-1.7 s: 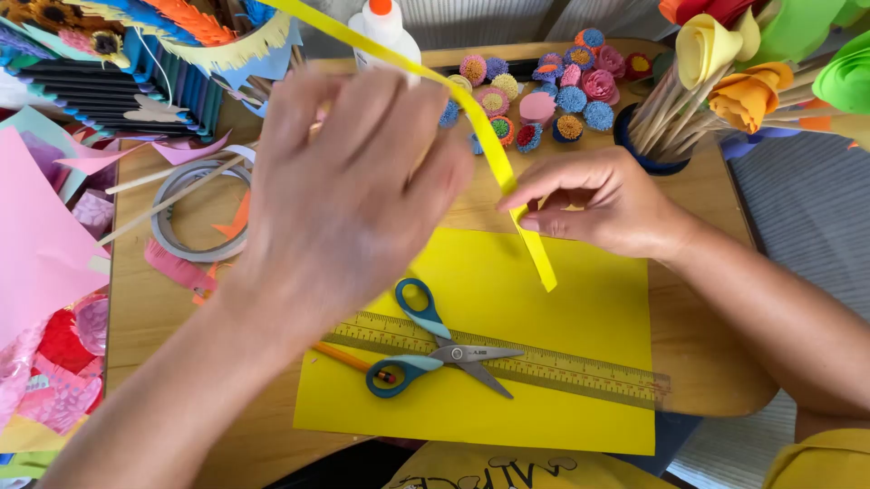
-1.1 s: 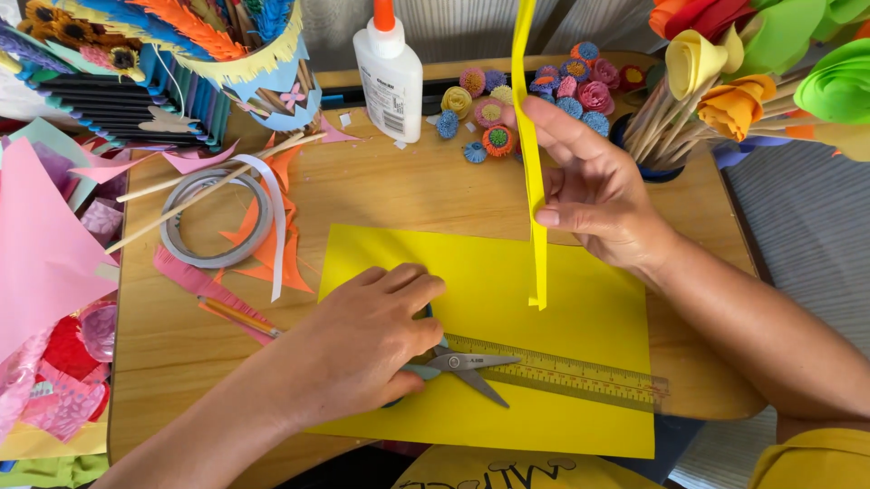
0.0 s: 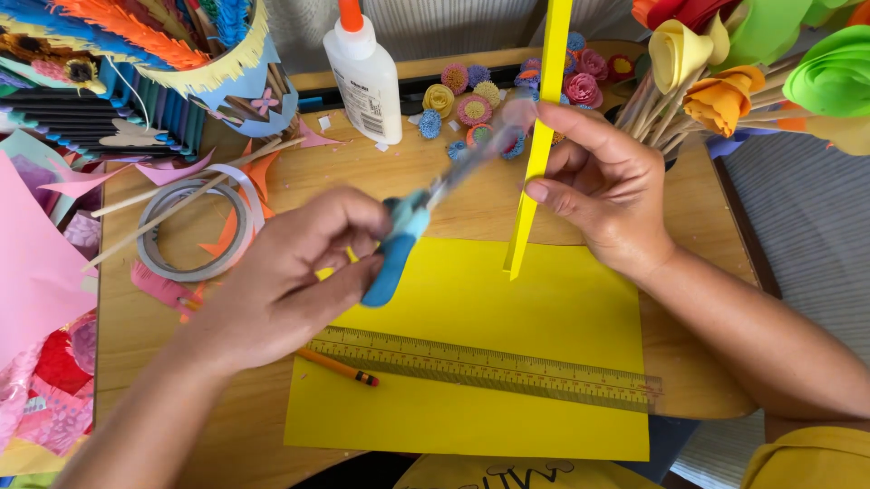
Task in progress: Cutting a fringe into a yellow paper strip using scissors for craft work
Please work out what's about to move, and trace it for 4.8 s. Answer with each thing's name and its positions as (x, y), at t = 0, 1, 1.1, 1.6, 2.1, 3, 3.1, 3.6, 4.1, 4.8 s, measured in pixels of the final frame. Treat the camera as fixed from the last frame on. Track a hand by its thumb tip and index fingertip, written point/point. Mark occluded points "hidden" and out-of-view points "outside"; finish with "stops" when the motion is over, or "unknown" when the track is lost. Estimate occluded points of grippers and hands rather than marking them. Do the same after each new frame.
yellow paper strip: (549, 102) (504, 68) (507, 75) (515, 83) (513, 87) (514, 92) (513, 93) (513, 93) (506, 99) (502, 103)
teal-handled scissors: (427, 201) (435, 236) (435, 234) (437, 234) (438, 233) stops
left hand: (382, 263)/(380, 256) (447, 293)/(431, 242) (444, 295)/(432, 240) (447, 293)/(434, 240) (447, 290)/(441, 239) (432, 294)/(437, 226) (433, 291)/(438, 226) (437, 284)/(444, 226) (434, 289)/(440, 218) (440, 281)/(443, 215)
right hand: (527, 192)/(546, 114) (476, 158)/(516, 32) (479, 161)/(519, 36) (478, 168)/(530, 52) (478, 171)/(529, 53) (477, 173)/(525, 64) (477, 174)/(526, 65) (476, 173)/(527, 62) (472, 182)/(515, 73) (468, 187)/(509, 81)

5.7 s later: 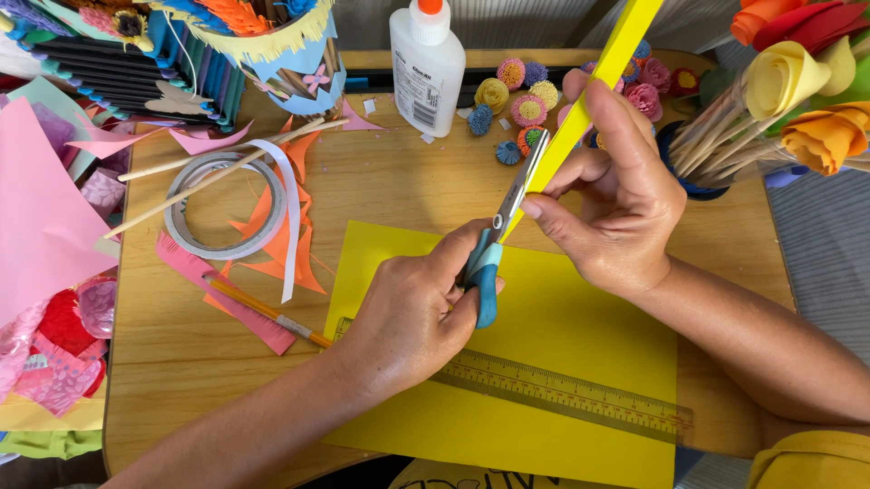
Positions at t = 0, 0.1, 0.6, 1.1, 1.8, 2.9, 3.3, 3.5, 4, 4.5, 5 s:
yellow paper strip: (583, 111) (578, 109) (563, 82) (545, 76) (648, 114) (712, 212) (711, 190) (711, 193) (708, 212) (721, 211) (720, 203)
teal-handled scissors: (493, 234) (489, 230) (473, 223) (432, 200) (429, 190) (465, 134) (439, 251) (453, 257) (449, 263) stops
left hand: (487, 287)/(501, 235) (494, 284)/(498, 233) (483, 286)/(469, 232) (471, 254)/(436, 206) (461, 247)/(440, 199) (447, 192)/(453, 160) (384, 248)/(412, 219) (392, 260)/(425, 225) (395, 257)/(415, 252) (500, 176)/(509, 151) (517, 157)/(528, 140)
right hand: (523, 199)/(597, 92) (524, 198)/(593, 86) (546, 167)/(557, 107) (534, 156)/(532, 113) (523, 181)/(560, 178) (550, 181)/(555, 171) (546, 168)/(557, 158) (554, 164)/(558, 158) (546, 168)/(539, 154) (554, 156)/(554, 139) (551, 157)/(551, 143)

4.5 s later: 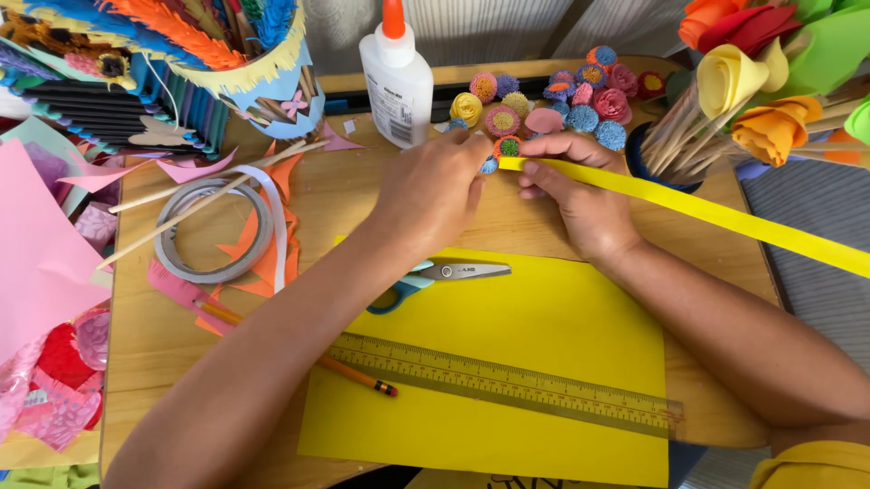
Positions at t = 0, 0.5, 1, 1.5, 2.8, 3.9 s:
yellow paper strip: (687, 204) (684, 196) (680, 174) (680, 171) (685, 171) (690, 179)
teal-handled scissors: (434, 273) (434, 273) (434, 273) (434, 273) (433, 269) (448, 286)
small blue fringed paper flower: (488, 166) (493, 166) (498, 175) (501, 174) (458, 174) (458, 174)
left hand: (477, 184)/(482, 160) (490, 165)/(498, 148) (492, 169)/(507, 158) (493, 169)/(508, 158) (385, 284)/(395, 279) (412, 326)/(419, 286)
right hand: (526, 162)/(525, 146) (523, 163)/(522, 150) (512, 170)/(521, 157) (509, 169)/(524, 159) (520, 163)/(521, 157) (521, 167)/(518, 156)

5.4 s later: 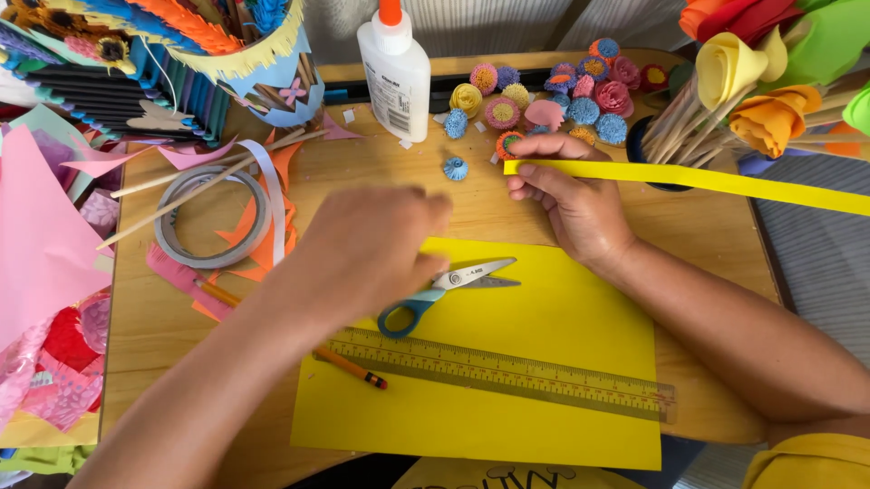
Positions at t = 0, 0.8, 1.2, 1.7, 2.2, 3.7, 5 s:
yellow paper strip: (688, 177) (663, 161) (655, 162) (661, 166) (662, 179) (665, 192) (691, 184)
teal-handled scissors: (442, 283) (442, 283) (442, 283) (442, 283) (442, 283) (442, 283) (442, 238)
small blue fringed paper flower: (455, 168) (476, 187) (485, 196) (487, 186) (487, 179) hidden (435, 172)
left hand: (435, 257)/(417, 238) (465, 196)/(474, 176) (477, 199)/(483, 181) (479, 190)/(485, 171) (491, 191)/(487, 172) (490, 180)/(496, 173) (405, 285)/(386, 284)
right hand: (519, 167)/(514, 151) (512, 179)/(518, 162) (501, 191)/(513, 175) (499, 186)/(517, 177) (497, 185)/(521, 178) (504, 181)/(519, 172) (536, 162)/(545, 142)

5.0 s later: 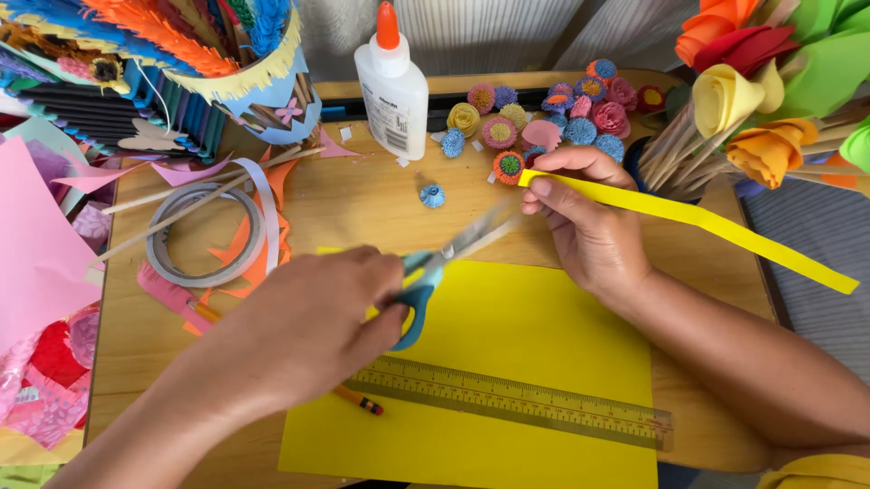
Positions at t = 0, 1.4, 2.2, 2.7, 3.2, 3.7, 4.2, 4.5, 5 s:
yellow paper strip: (693, 215) (708, 227) (704, 226) (703, 228) (703, 232) (702, 223) (695, 210) (693, 221) (682, 214)
teal-handled scissors: (439, 261) (509, 244) (508, 244) (507, 241) (507, 241) (488, 228) (472, 218) (470, 223) (472, 227)
left hand: (400, 312)/(380, 309) (518, 297)/(510, 251) (508, 298)/(509, 255) (500, 298)/(506, 255) (497, 296)/(504, 256) (490, 287)/(483, 257) (473, 274)/(474, 233) (474, 275)/(474, 228) (476, 281)/(476, 232)
right hand: (535, 187)/(545, 167) (545, 207)/(558, 191) (546, 210)/(558, 190) (544, 208)/(556, 191) (542, 203)/(555, 187) (512, 182)/(529, 169) (492, 164)/(512, 141) (498, 175)/(520, 156) (498, 175)/(516, 155)

